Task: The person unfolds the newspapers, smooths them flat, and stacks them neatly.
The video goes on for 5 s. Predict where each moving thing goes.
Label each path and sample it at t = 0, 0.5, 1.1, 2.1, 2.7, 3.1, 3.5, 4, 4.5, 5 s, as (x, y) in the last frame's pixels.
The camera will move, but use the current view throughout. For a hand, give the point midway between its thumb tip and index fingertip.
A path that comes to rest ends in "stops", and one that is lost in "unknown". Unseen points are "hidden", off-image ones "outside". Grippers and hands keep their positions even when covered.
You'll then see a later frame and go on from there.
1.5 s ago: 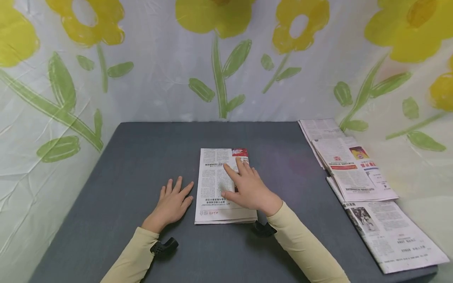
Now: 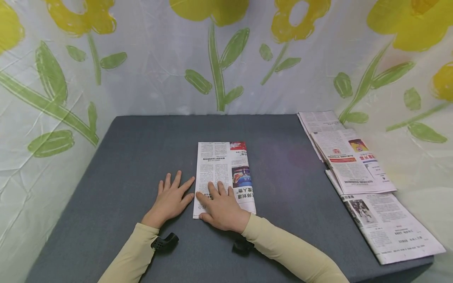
newspaper with city skyline photos: (223, 178) (223, 179) (224, 179) (252, 177) (250, 178) (250, 178) (250, 178) (247, 176) (235, 171) (234, 172)
right hand: (194, 203) (197, 197) (222, 172) (298, 175) (322, 183) (284, 193) (275, 199) (273, 192) (261, 166) (247, 154)

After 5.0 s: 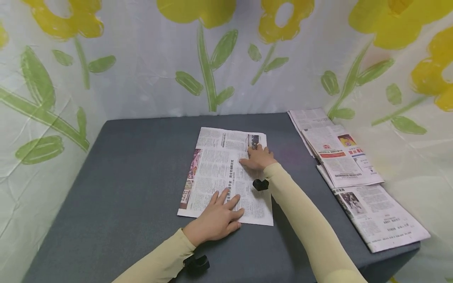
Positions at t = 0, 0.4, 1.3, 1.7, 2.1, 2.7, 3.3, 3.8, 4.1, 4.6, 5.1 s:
newspaper with city skyline photos: (228, 171) (226, 172) (227, 172) (227, 172) (226, 172) (226, 173) (227, 172) (227, 172) (225, 173) (194, 170) (189, 176)
left hand: (239, 217) (245, 213) (245, 210) (264, 198) (266, 195) (260, 189) (250, 184) (232, 175) (200, 168) (123, 179) (107, 196)
right hand: (240, 153) (233, 150) (265, 174) (267, 175) (268, 175) (268, 174) (262, 179) (261, 180) unknown

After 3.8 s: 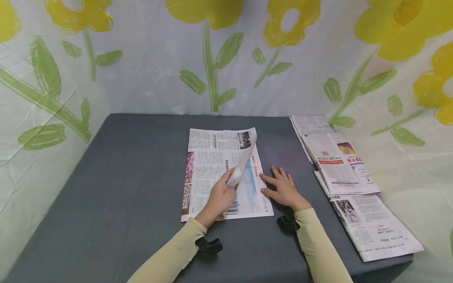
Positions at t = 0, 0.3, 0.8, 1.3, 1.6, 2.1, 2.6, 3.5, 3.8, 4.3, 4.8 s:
newspaper with city skyline photos: (224, 171) (222, 172) (192, 168) (187, 173) (187, 172) (186, 173) (186, 173) (187, 171) (188, 174) (193, 183) (202, 181)
left hand: (230, 175) (198, 166) (122, 172) (105, 188) (105, 191) (84, 202) (143, 164) (192, 156) (186, 158) (181, 174) (185, 190)

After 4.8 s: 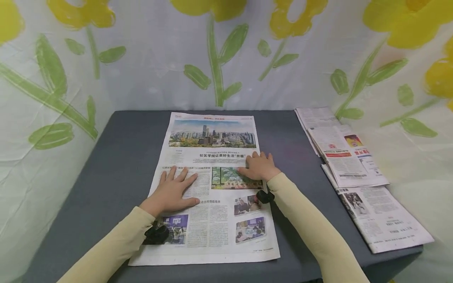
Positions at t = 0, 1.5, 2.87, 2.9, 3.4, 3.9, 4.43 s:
left hand: (194, 186) (159, 179) (159, 179) (159, 179) (151, 171) (159, 178) (161, 180)

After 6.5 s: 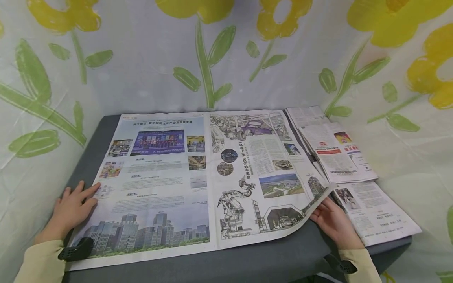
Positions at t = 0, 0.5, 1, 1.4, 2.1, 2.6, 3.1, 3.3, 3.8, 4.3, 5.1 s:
left hand: (92, 188) (102, 172) (162, 161) (162, 165) unknown
right hand: (311, 191) (355, 172) (263, 153) (253, 162) (252, 162) unknown

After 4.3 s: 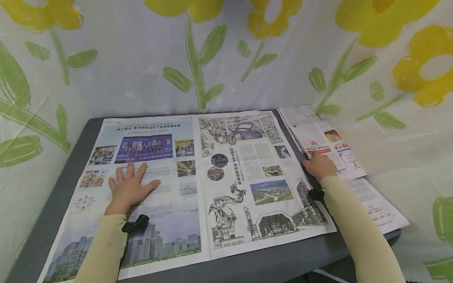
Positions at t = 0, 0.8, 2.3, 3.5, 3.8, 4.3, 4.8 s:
folded newspaper with red masthead: (328, 149) (329, 149) (225, 146) (211, 176) stops
right hand: (304, 161) (307, 150) (246, 143) (232, 165) stops

